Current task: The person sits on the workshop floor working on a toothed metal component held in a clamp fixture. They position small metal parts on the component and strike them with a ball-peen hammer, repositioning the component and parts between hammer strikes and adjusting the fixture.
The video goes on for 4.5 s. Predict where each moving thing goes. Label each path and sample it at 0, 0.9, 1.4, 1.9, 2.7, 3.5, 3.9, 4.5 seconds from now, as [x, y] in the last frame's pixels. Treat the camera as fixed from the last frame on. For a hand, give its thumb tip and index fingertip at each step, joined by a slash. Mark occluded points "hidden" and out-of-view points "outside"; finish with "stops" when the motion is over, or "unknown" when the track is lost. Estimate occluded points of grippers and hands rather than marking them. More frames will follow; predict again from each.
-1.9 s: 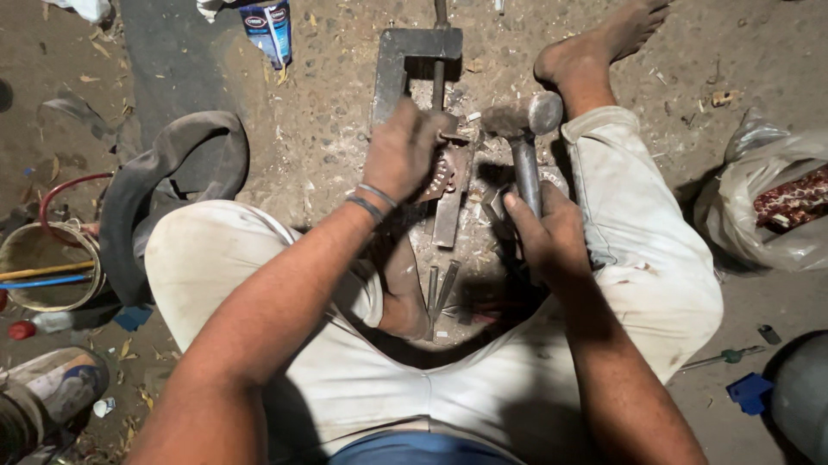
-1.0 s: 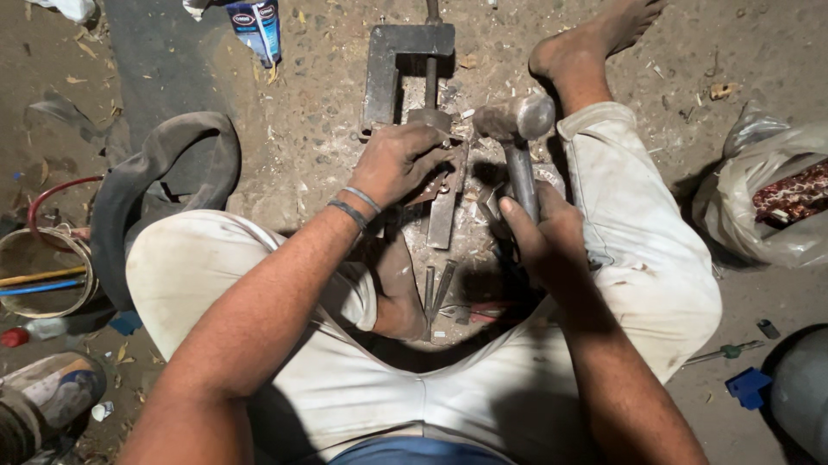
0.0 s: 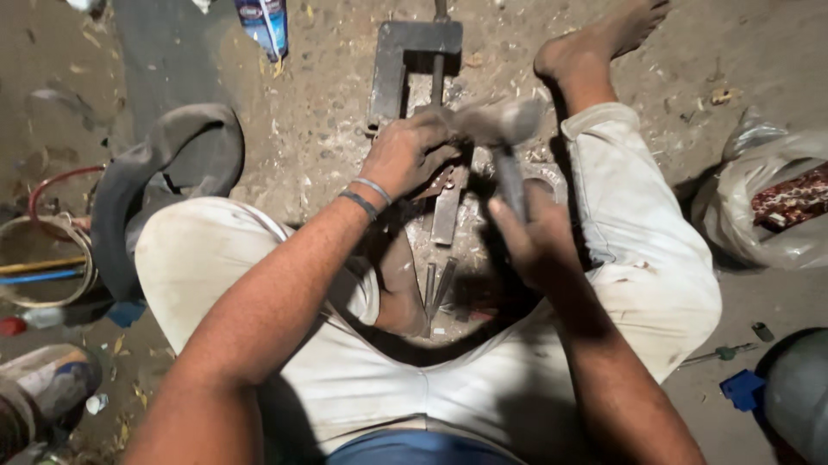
metal-handled hammer: [507, 163] [539, 143] [541, 148] [500, 198] [541, 156] [539, 159] [542, 161] [516, 195]
small thin metal punch: [454, 137] [451, 133] [437, 142] hidden hidden [451, 137] [452, 143] hidden
left hand: [451, 156]/[454, 141] [442, 132]/[436, 115] [445, 155]/[440, 138] [447, 167]/[447, 150] [447, 148]/[443, 136] [455, 150]/[440, 137] [457, 162]/[448, 147] [457, 175]/[454, 159]
right hand: [497, 206]/[506, 206] [522, 191]/[523, 205] [523, 194]/[525, 209] [493, 228]/[513, 219] [525, 203]/[524, 209] [523, 205]/[521, 210] [527, 207]/[533, 220] [506, 233]/[526, 232]

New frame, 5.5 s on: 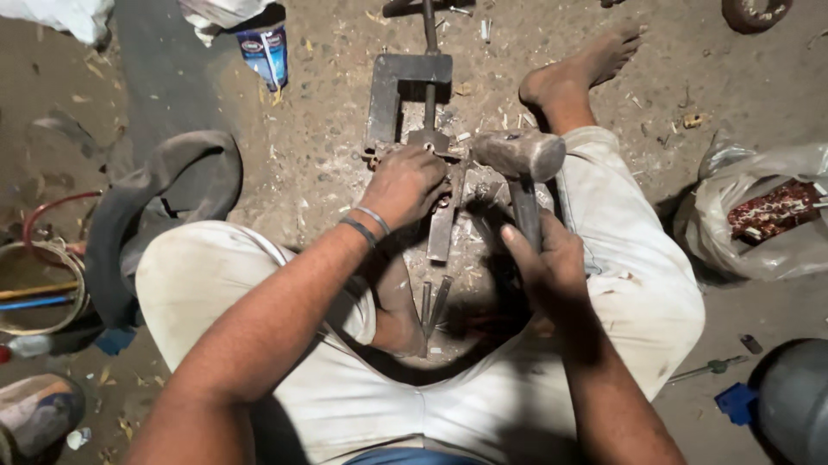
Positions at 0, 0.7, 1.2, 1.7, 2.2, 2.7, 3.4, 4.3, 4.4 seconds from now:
metal-handled hammer: [521, 191] [522, 190] [535, 181] [523, 180] [535, 181] [532, 180] [529, 185] [514, 204] [506, 223]
small thin metal punch: hidden [456, 142] hidden hidden hidden [421, 149] [410, 168] [418, 183] [424, 191]
left hand: [440, 186]/[438, 173] [448, 145]/[431, 141] [404, 146]/[398, 123] [382, 165]/[382, 146] [381, 175]/[380, 155] [417, 151]/[411, 154] [419, 177]/[420, 171] [428, 191]/[433, 178] [426, 199]/[436, 181]
right hand: [508, 236]/[511, 230] [511, 233]/[509, 228] [519, 223]/[520, 235] [506, 223]/[509, 236] [518, 228]/[522, 243] [517, 229]/[523, 250] [513, 229]/[518, 243] [504, 242]/[516, 244] [499, 257]/[511, 255]

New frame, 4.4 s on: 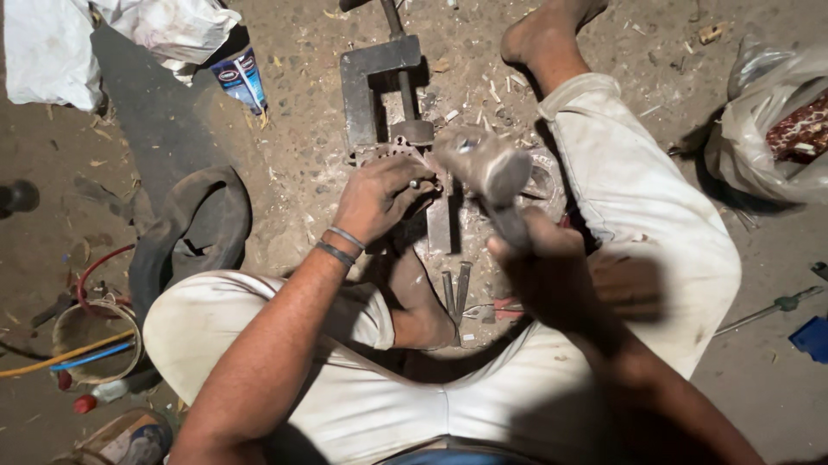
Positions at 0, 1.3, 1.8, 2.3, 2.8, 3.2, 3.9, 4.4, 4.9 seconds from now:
metal-handled hammer: [499, 203] [492, 189] [505, 181] [490, 207] [503, 183] [507, 168] [507, 164] stops
small thin metal punch: [414, 185] [373, 123] [416, 173] [429, 180] [430, 176] [426, 167] stops
left hand: [418, 192]/[424, 172] [390, 130]/[379, 133] [426, 184]/[423, 174] [426, 191]/[427, 172] [431, 188]/[427, 174] [435, 181]/[424, 171] [431, 184]/[424, 172] [433, 186]/[428, 170] [435, 181]/[419, 177]
right hand: [497, 241]/[513, 236] [497, 227]/[515, 225] [504, 224]/[520, 223] [493, 245]/[508, 240] [506, 226]/[518, 229] [507, 218]/[514, 220] [504, 214]/[509, 218] [503, 215]/[510, 222] [500, 216]/[515, 222]

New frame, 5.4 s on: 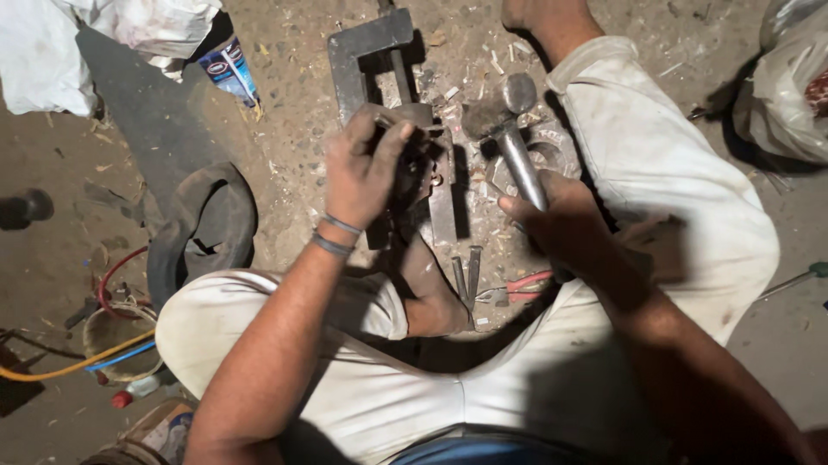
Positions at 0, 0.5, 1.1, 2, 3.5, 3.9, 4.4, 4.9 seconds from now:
metal-handled hammer: [511, 145] [517, 141] [489, 181] [498, 175] hidden hidden hidden hidden
toothed motor stator with copper windings: [411, 178] [411, 178] [411, 178] [411, 178] [405, 153] [401, 161] [401, 160] [406, 168]
small thin metal punch: [399, 124] [411, 159] [427, 167] [433, 162] hidden hidden hidden hidden
left hand: [407, 131]/[399, 131] [421, 164]/[412, 156] [432, 179]/[426, 162] [436, 174]/[428, 160] [415, 177]/[382, 108] [426, 180]/[388, 117] [430, 183]/[392, 116] [433, 182]/[393, 126]
right hand: [503, 205]/[527, 211] [508, 201]/[530, 206] [495, 227]/[517, 214] [503, 220]/[524, 219] [404, 173]/[441, 157] [404, 141]/[431, 142] [416, 137]/[435, 141] [512, 116]/[535, 134]

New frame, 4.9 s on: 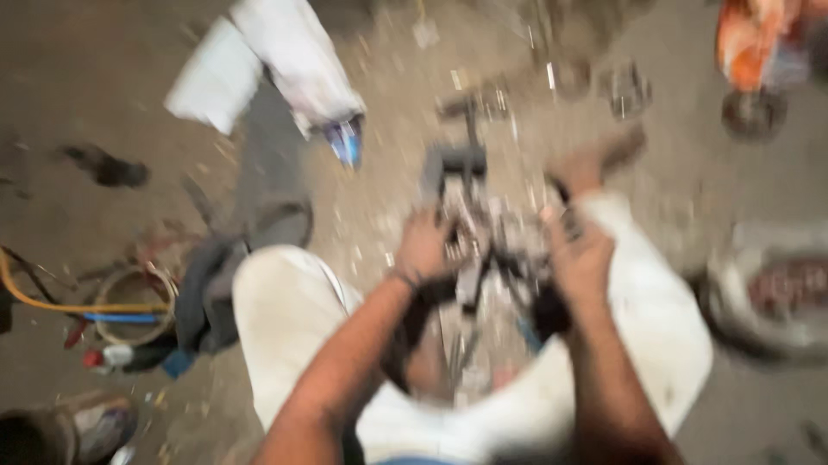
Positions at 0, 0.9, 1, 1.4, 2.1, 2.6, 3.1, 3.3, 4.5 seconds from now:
toothed motor stator with copper windings: [453, 236] [465, 236] [463, 237] [464, 254] [469, 301] [529, 359] [567, 359] [566, 356] [463, 241]
left hand: [467, 257]/[453, 207] [457, 266]/[449, 199] [458, 267]/[445, 196] [454, 279]/[449, 216] [445, 329]/[446, 244] [513, 401]/[535, 290] [531, 400]/[579, 291] [545, 396]/[576, 288] [433, 257]/[453, 202]
right hand: [545, 214]/[557, 234] [597, 239]/[590, 255] [594, 238]/[587, 256] [565, 258]/[570, 274] [509, 309]/[520, 299] [576, 329]/[538, 303] [630, 339]/[602, 320] [619, 339]/[580, 308] [553, 315]/[544, 318]

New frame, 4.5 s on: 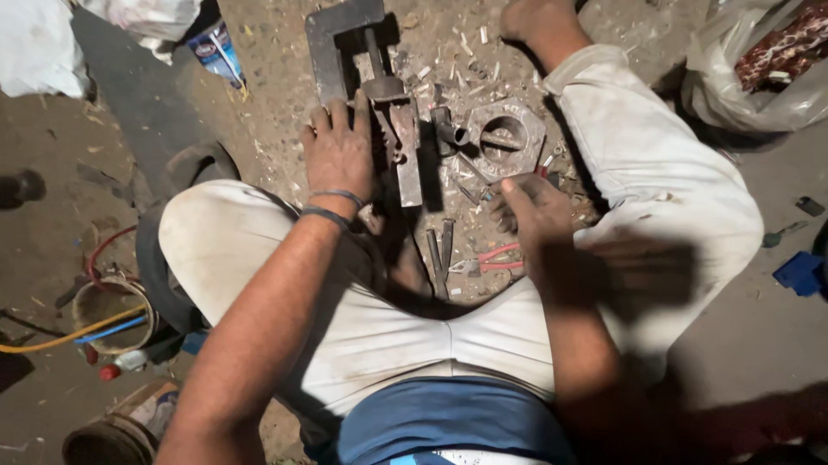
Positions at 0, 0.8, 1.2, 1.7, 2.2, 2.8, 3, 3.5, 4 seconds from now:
flat steel chisel: [446, 247] [446, 247] [451, 223] [458, 192] [460, 186] [459, 189] [457, 195] [449, 211] [442, 227]
round steel punch rod: [435, 257] [435, 257] [435, 257] [435, 257] [435, 257] [435, 257] [435, 257] [452, 222] [475, 177]
left hand: [363, 163]/[356, 88] [389, 159]/[367, 89] [323, 76]/[288, 54] [359, 78]/[337, 87] [337, 68]/[314, 45] [332, 70]/[322, 61] [294, 62]/[282, 50] [336, 57]/[325, 48] [420, 201]/[434, 163]
right hand: [506, 186]/[498, 192] [451, 209]/[468, 213] [444, 215]/[458, 212] [434, 218]/[453, 216] [454, 212]/[462, 213] [462, 210]/[481, 205] [436, 230]/[449, 224] [427, 232]/[437, 229] [455, 194]/[472, 184]

